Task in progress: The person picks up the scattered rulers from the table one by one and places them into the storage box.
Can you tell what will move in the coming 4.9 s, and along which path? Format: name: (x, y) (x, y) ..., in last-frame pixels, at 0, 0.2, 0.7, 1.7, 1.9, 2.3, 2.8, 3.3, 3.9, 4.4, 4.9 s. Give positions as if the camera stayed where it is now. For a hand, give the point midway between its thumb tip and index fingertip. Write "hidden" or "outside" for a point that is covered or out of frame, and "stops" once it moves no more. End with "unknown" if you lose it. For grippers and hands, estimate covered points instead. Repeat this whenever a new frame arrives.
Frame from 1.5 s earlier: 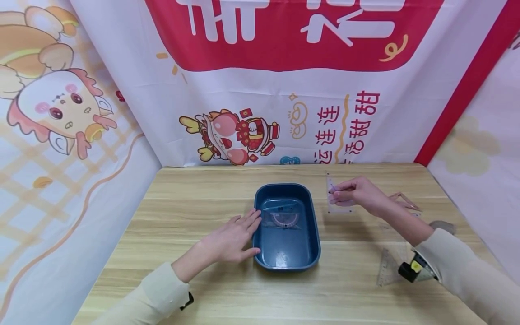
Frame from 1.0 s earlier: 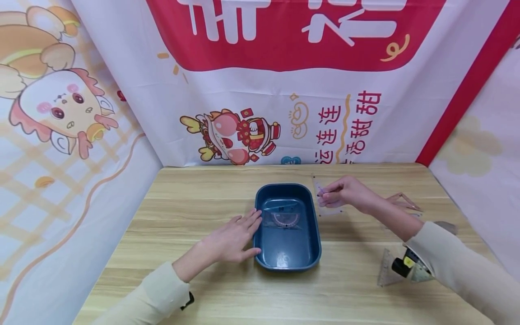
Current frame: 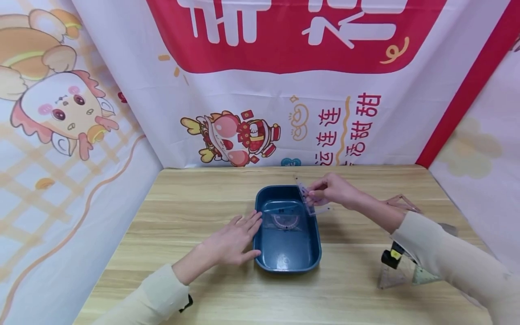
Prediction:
clear lilac set square with oval hole: (311, 200) (308, 200) (304, 203) (296, 218) (295, 220) (292, 225) (289, 228) (286, 233) stops
right hand: (303, 195) (302, 194) (295, 198) (283, 211) (283, 212) (283, 214) (280, 217) (278, 211) (300, 200) (325, 192) (350, 187)

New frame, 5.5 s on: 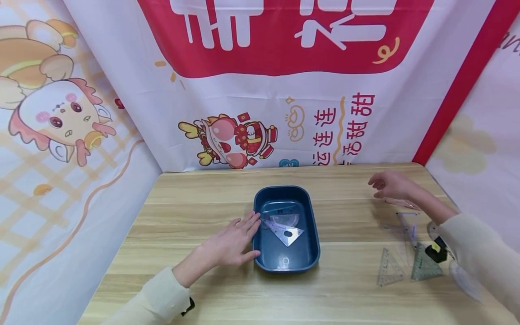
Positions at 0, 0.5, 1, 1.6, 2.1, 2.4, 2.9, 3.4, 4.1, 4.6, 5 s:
clear pink set square: (400, 202) (400, 202) (397, 201) (396, 199) (396, 197) (399, 194) (399, 189) (392, 190) (373, 194) (356, 195) (343, 198)
right hand: (367, 190) (381, 195) (391, 199) (388, 200) (390, 201) (394, 194) (390, 191) (378, 189) (361, 190) (345, 193) (330, 197)

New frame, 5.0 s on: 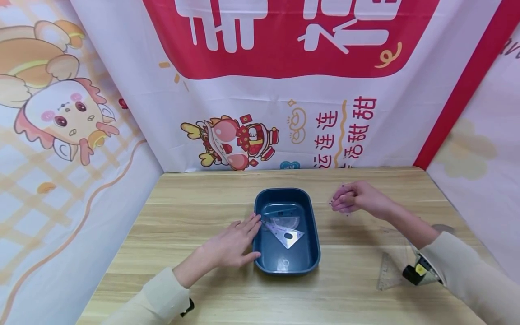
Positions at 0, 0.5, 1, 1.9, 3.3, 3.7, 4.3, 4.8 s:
clear pink set square: (344, 200) (324, 211) (305, 218) (300, 228) (288, 237) (284, 248) stops
right hand: (331, 200) (313, 207) (298, 216) (288, 224) (280, 228) (288, 220) (326, 233) (359, 255)

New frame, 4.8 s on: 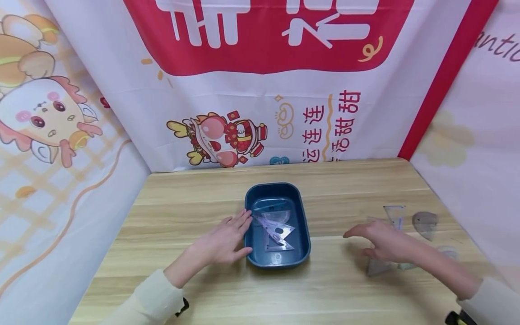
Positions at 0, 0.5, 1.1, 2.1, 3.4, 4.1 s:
clear grayish set square: (376, 265) (374, 264) (370, 258) (362, 249) (343, 222) (324, 217)
right hand: (347, 245) (369, 258) (365, 260) (357, 244) (334, 219) (315, 214)

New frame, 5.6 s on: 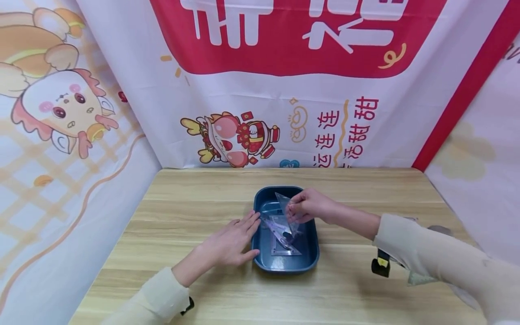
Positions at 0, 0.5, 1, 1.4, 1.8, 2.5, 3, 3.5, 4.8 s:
clear grayish set square: (291, 211) (282, 208) (273, 216) (271, 223) (271, 228) stops
right hand: (285, 210) (276, 206) (270, 211) (269, 209) (283, 200) (325, 197) (357, 198) (387, 208) (394, 226)

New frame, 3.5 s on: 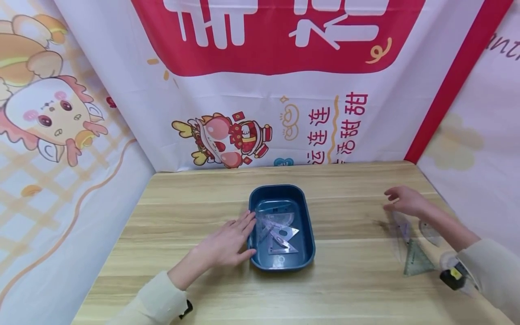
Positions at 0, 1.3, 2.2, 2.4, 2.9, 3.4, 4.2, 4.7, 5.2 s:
narrow clear purple set square: (402, 223) (403, 224) (414, 226) (415, 224) (413, 216) (395, 210) (361, 208) (337, 210) (310, 213)
right hand: (380, 201) (388, 219) (402, 215) (403, 214) (394, 203) (378, 196) (344, 194) (319, 198) (298, 202)

